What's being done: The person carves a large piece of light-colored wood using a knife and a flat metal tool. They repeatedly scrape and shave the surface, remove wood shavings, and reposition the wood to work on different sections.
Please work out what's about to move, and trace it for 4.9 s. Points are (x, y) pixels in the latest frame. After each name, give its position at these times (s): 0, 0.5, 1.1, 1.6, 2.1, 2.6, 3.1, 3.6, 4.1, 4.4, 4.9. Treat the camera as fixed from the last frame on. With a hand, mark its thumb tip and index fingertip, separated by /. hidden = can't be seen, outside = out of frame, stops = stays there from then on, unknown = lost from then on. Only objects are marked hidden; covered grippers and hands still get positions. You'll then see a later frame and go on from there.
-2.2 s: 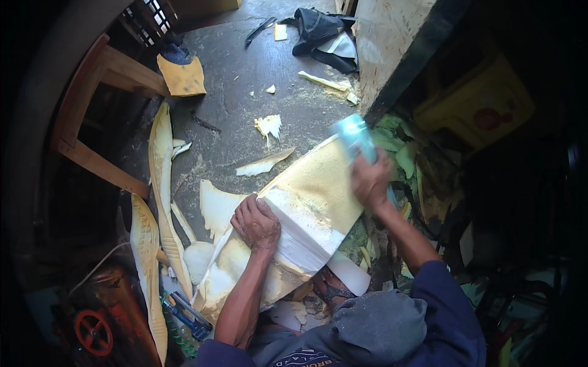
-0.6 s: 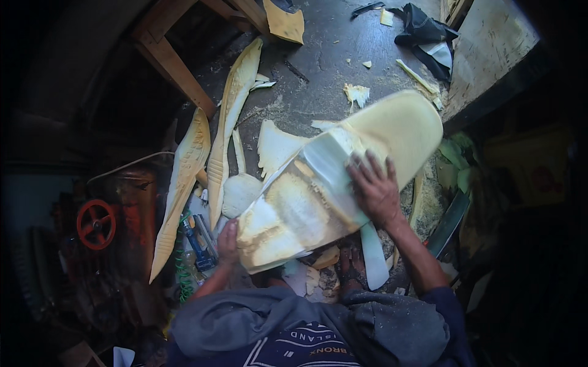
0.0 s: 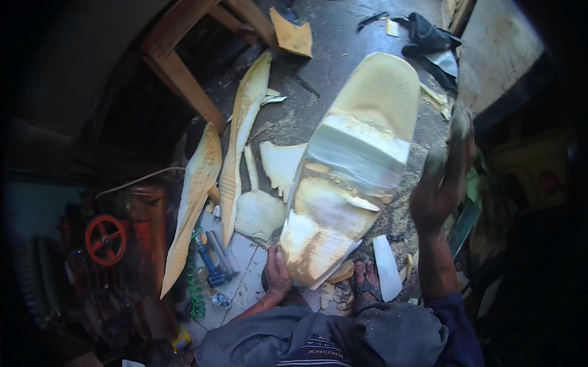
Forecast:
large pale carved seat-shaped block: (351, 167) (355, 170) (355, 170) (357, 164) (357, 140) (361, 150) (361, 191) (355, 195) (354, 201) (328, 186) (325, 164)
flat blue-green metal rasp: (464, 231) (464, 231) (464, 231) (464, 231) (464, 231) (464, 231) (464, 231) (463, 238) (461, 232) (464, 242) (461, 252)
jagged fan-shaped pale offcut: (280, 165) (288, 163) (154, 155) hidden hidden hidden hidden hidden hidden hidden hidden
left hand: (279, 255)/(280, 243) (277, 180)/(268, 181) (215, 191)/(211, 191) (310, 237)/(298, 217) (302, 187)/(314, 185) (299, 172)/(320, 173) (278, 217)/(286, 212) (274, 209)/(268, 215) (270, 212)/(261, 224) (244, 169)/(229, 185) (245, 162)/(241, 182)
right hand: (390, 164)/(395, 138) (399, 235)/(401, 231) (400, 230)/(405, 212) (364, 209)/(388, 184) (372, 256)/(381, 231) (455, 218)/(465, 201) (415, 228)/(415, 220) (434, 226)/(447, 216) (449, 235)/(462, 227) (443, 244)/(455, 235) (404, 193)/(402, 176)

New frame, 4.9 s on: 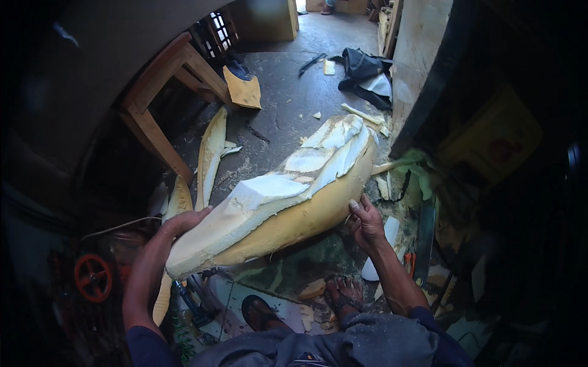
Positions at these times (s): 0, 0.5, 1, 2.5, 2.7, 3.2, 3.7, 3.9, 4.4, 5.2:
large pale carved seat-shaped block: (283, 200) (284, 201) (286, 202) (275, 197) (275, 197) (278, 200) (277, 200) (278, 201) (284, 208) (295, 212)
left hand: (212, 205)/(211, 224) (212, 212)/(217, 230) (211, 214)/(210, 231) (213, 182)/(218, 172) (214, 183)/(218, 172) (216, 183)/(219, 174) (216, 185)/(218, 175) (213, 187)/(217, 178) (217, 211)/(217, 196) (329, 236)/(338, 208)
right hand: (351, 205)/(348, 193) (346, 207)/(347, 192) (342, 215)/(346, 200) (314, 233)/(305, 231) (313, 238)/(305, 238) (311, 240)/(305, 243) (310, 241)/(303, 243) (308, 243)/(301, 245) (301, 259)/(294, 259) (433, 301)/(445, 293)

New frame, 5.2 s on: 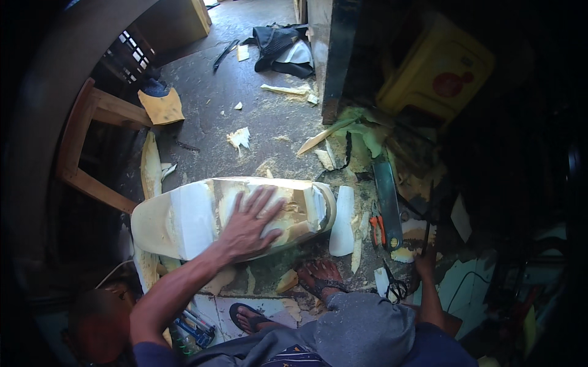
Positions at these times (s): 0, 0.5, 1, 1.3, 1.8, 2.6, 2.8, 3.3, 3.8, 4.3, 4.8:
large pale carved seat-shaped block: (234, 218) (221, 207) (214, 208) stops
long knife with wooden handle: (427, 229) (421, 238) (311, 148) (305, 146) (301, 153) (300, 157) (299, 155) (292, 153) (283, 155) (276, 159) (282, 177)
left hand: (277, 230)/(278, 199) (282, 182)/(275, 158) (270, 172)/(255, 150) (269, 173)/(255, 151) (270, 175)/(255, 151) (271, 173)/(258, 150) (271, 173)/(258, 150) (273, 174)/(257, 151) (271, 172)/(252, 149) (265, 169)/(247, 149) (239, 175)/(225, 158)
right hand: (420, 253)/(430, 242) (410, 257)/(416, 246) (321, 222)/(324, 202) (317, 215)/(318, 199) (315, 221)/(316, 205) (319, 225)/(321, 211) (319, 223)/(320, 207) (317, 221)/(320, 200) (313, 222)/(314, 203) (312, 228)/(312, 207) (318, 237)/(318, 215)

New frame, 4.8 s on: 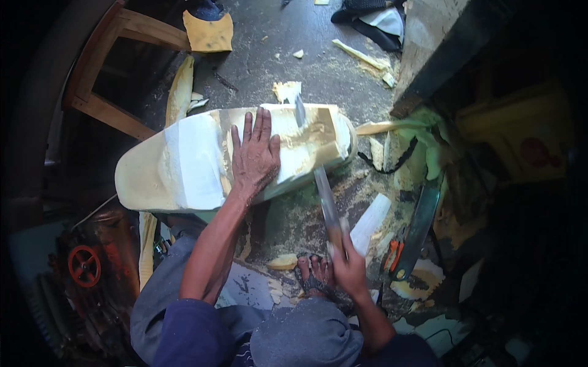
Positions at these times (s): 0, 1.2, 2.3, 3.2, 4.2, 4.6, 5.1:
long knife with wooden handle: (320, 179) (297, 164) (300, 199) (279, 183) (268, 201) (263, 194) (250, 186)
left hand: (273, 137)/(263, 112) (249, 128)/(243, 108) (235, 135)/(223, 116) (219, 135)/(210, 117) (182, 136)/(172, 127) (178, 131)/(170, 123) (174, 131)/(169, 124)
right hand: (332, 241)/(342, 216) (321, 246)/(330, 224) (318, 256)/(325, 231) (307, 254)/(314, 232) (297, 268)/(302, 242) (287, 260)/(293, 236) (280, 256)/(286, 233)

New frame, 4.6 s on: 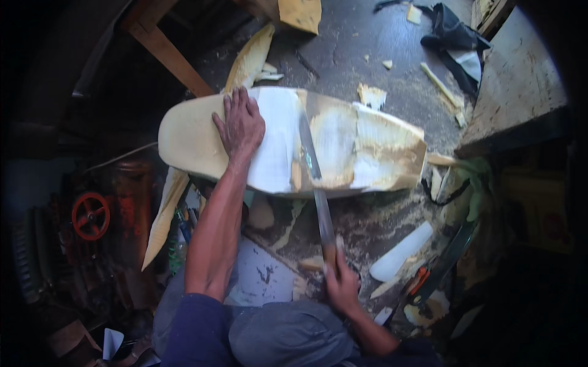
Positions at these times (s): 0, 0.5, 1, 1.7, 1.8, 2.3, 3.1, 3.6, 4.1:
large pale carved seat-shaped block: (292, 142) (292, 142) (292, 142) (292, 142) (292, 142) (295, 141) (362, 117) stops
long knife with wooden handle: (318, 190) (309, 178) (295, 171) (484, 182) (488, 197) (375, 48) (378, 146) (369, 175) (363, 155)
left hand: (249, 98)/(238, 86) (246, 97)/(238, 87) (241, 96)/(238, 89) (369, 180)/(374, 140) (387, 213)/(403, 190) (323, 190)/(318, 188) (268, 139)/(269, 119) (260, 120)/(253, 103) (263, 120)/(255, 102)
right hand: (325, 263)/(336, 239) (321, 257)/(331, 235) (311, 256)/(320, 233) (442, 260)/(456, 246) (444, 270)/(462, 255) (405, 126)/(413, 112) (377, 223)/(391, 199) (370, 244)/(383, 218) (362, 238)/(372, 213)

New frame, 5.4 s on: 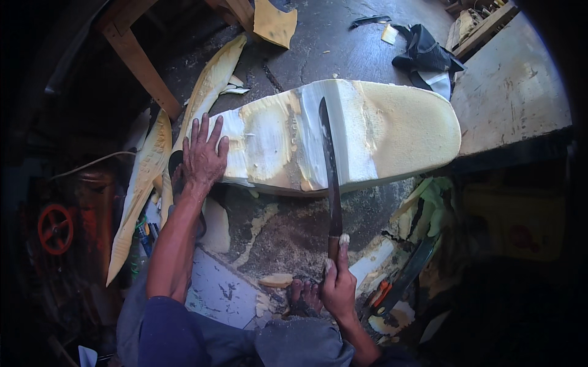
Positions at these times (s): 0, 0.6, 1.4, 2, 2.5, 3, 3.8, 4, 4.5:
long knife with wooden handle: (334, 182) (328, 173) (320, 177) (309, 161) (307, 167) (301, 160) (339, 188) stops
thin white shaving: hidden (316, 131) (314, 145) (310, 152) (302, 145) (301, 143) (350, 197) (348, 209) (267, 220)
left hand: (224, 139)/(219, 117) (224, 139)/(220, 117) (224, 136)/(220, 116) (227, 138)/(223, 116) (229, 138)/(225, 116) (230, 136)/(226, 114) (325, 210)/(325, 180) (328, 208)/(345, 203) (243, 133)/(232, 111)
right hand: (333, 251)/(345, 224) (329, 239)/(343, 212) (326, 236)/(337, 207) (317, 230)/(326, 202) (312, 222)/(322, 198) (306, 210)/(313, 188) (338, 292)/(348, 272) (330, 292)/(341, 261) (335, 259)/(347, 234)

